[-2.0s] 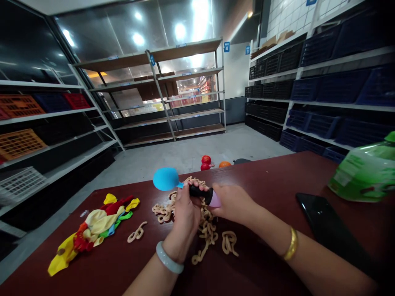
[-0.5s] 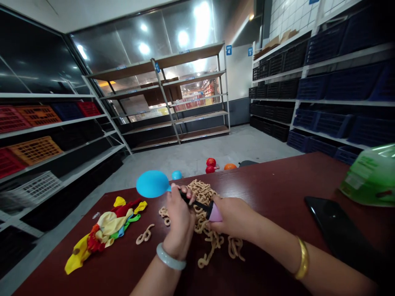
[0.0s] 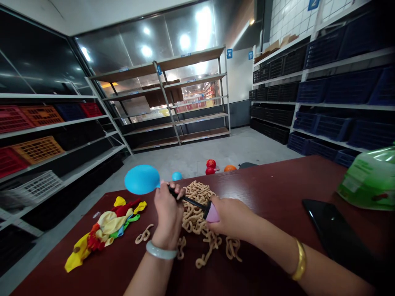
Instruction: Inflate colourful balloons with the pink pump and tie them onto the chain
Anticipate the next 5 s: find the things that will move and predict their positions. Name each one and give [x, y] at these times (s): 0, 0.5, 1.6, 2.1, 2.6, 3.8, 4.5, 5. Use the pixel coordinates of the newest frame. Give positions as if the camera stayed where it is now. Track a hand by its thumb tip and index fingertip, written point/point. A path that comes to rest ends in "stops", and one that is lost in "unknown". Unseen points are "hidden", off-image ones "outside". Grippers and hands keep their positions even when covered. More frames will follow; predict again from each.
blue balloon: [142, 179] [156, 186] [160, 185] [123, 186] [157, 185] [135, 178] [148, 189] [114, 185]
pink hand pump with black nozzle: [213, 213] [215, 209] [221, 203] [218, 202] [220, 205] [218, 202] [220, 204] [220, 200]
left hand: [168, 179]/[167, 186] [182, 184]/[182, 192] [194, 185]/[197, 192] [158, 180]/[160, 185] [195, 186]/[197, 193] [175, 181]/[177, 186] [193, 187]/[198, 193] [156, 179]/[158, 185]
right hand: [210, 224]/[212, 209] [214, 217]/[215, 203] [215, 208]/[216, 196] [216, 206]/[220, 196] [215, 210]/[217, 198] [214, 208]/[219, 196] [215, 208]/[217, 197] [217, 205]/[221, 195]

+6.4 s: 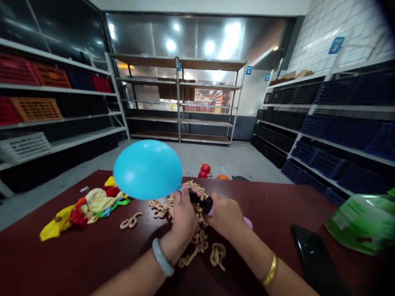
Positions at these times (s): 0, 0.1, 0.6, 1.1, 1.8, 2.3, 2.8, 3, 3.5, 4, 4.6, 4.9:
blue balloon: [148, 169] [155, 167] [113, 162] [154, 169] [118, 161] [165, 164] [118, 164] [132, 168] [148, 178] [146, 158] [168, 150] [144, 147]
pink hand pump with black nozzle: [212, 208] [212, 206] [211, 207] [211, 208] [213, 207] [213, 207] [214, 207] [214, 208] [209, 208] [215, 206] [243, 200] [246, 201]
left hand: [185, 182]/[189, 190] [191, 184]/[195, 192] [157, 168]/[160, 175] [187, 183]/[189, 188] [159, 169]/[161, 175] [195, 185]/[197, 190] [161, 170]/[162, 175] [172, 175]/[174, 181] [187, 181]/[189, 187] [176, 176]/[176, 179] [174, 178]/[173, 186] [164, 173]/[162, 176]
right hand: [207, 212]/[211, 203] [208, 212]/[211, 203] [208, 209]/[215, 203] [208, 210]/[214, 205] [211, 209]/[217, 203] [208, 210]/[214, 204] [210, 210]/[217, 203] [210, 210]/[216, 205] [202, 210]/[200, 191] [208, 204]/[208, 192] [232, 203]/[235, 195] [225, 192]/[227, 185]

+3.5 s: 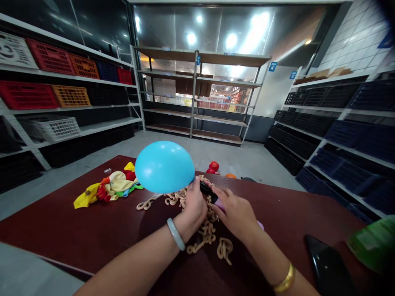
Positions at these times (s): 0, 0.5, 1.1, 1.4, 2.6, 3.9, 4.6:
blue balloon: [165, 167] [164, 149] [185, 143] [162, 138] [156, 149] [196, 152] [201, 158]
pink hand pump with black nozzle: [221, 203] [226, 202] [254, 201] [258, 203] [265, 214] stops
short beige cord: hidden hidden hidden hidden [199, 173] [208, 163] [186, 165]
left hand: [200, 175]/[201, 180] [190, 168]/[190, 172] [188, 171]/[187, 178] [179, 164]/[177, 167] [178, 160]/[178, 166] [203, 178]/[200, 180] [204, 180]/[199, 184]
right hand: [213, 204]/[212, 186] [219, 200]/[220, 188] [242, 202]/[246, 196] [237, 191]/[239, 184] [200, 170]/[203, 174] [215, 151]/[216, 157] [186, 158]/[187, 159]

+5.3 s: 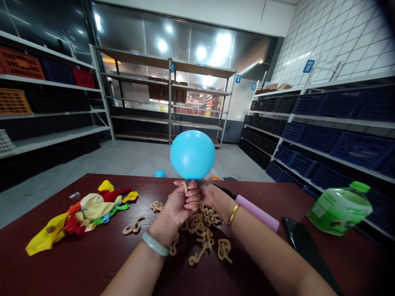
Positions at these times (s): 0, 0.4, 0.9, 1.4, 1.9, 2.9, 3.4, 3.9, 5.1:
blue balloon: [193, 155] [187, 152] [207, 163] [200, 160] [202, 160] [200, 155] [199, 154] [203, 158] [192, 162]
short beige cord: [186, 187] [188, 184] [197, 188] [202, 194] [204, 194] [203, 191] [203, 191] [205, 191] [207, 194]
left hand: [195, 186]/[190, 189] [193, 184]/[188, 187] [197, 187]/[197, 194] [202, 192]/[202, 196] [203, 194]/[204, 197] [203, 191]/[202, 198] [202, 189]/[202, 196] [203, 189]/[203, 196] [209, 188]/[207, 197]
right hand: [182, 181]/[183, 188] [195, 179]/[197, 185] [201, 192]/[198, 196] [204, 191]/[204, 190] [206, 193]/[206, 195] [206, 190]/[206, 192] [207, 189]/[208, 191] [210, 185]/[209, 189] [209, 189]/[207, 191]

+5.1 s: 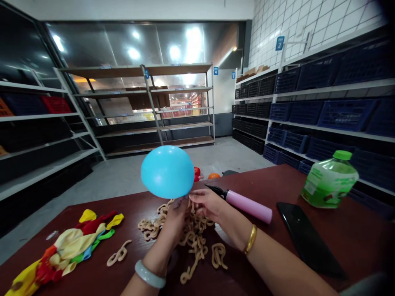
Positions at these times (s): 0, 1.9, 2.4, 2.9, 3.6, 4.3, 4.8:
pink hand pump with black nozzle: [244, 204] [244, 204] [244, 204] [244, 204] [208, 206] stops
pale yellow balloon: [75, 243] [59, 243] [160, 193] [181, 193] [158, 196] [175, 195] [176, 195]
left hand: [190, 195]/[190, 205] [169, 194]/[174, 191] [171, 192]/[175, 191] [186, 196]/[188, 193] [160, 191]/[162, 188] [180, 192]/[182, 190] [184, 193]/[189, 189]
right hand: [189, 197]/[190, 198] [93, 222]/[99, 222] [174, 190]/[176, 192] [193, 194]/[186, 194] [203, 211]/[204, 196] stops

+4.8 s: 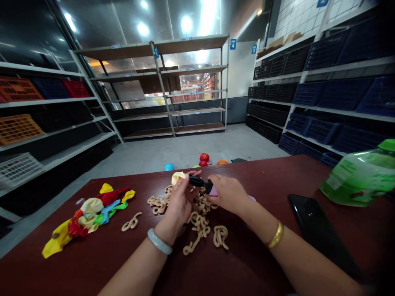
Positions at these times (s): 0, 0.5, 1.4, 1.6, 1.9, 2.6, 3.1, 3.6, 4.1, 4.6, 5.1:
pink hand pump with black nozzle: [214, 189] [211, 191] [203, 191] [201, 192] [202, 191] [204, 190] [207, 191] [205, 192] [202, 193] stops
pale yellow balloon: [178, 178] [175, 177] [160, 166] [155, 169] [117, 171] [132, 169] [147, 171] [121, 171] [155, 172] [124, 172] [152, 169]
left hand: [188, 176]/[194, 173] [185, 174]/[188, 175] [179, 173]/[180, 175] [174, 172]/[175, 175] [143, 167]/[144, 170] [155, 168]/[156, 171] [172, 173]/[172, 176] [150, 169]/[150, 172] [180, 176]/[182, 180] [153, 172]/[153, 175] [175, 174]/[177, 178]
right hand: [207, 195]/[209, 182] [204, 199]/[206, 180] [208, 198]/[209, 188] [204, 199]/[206, 188] [207, 200]/[209, 190] [207, 200]/[209, 189] [213, 199]/[214, 189] [212, 199]/[212, 189] [210, 200]/[210, 190] [213, 201]/[214, 192] [211, 201]/[210, 190]

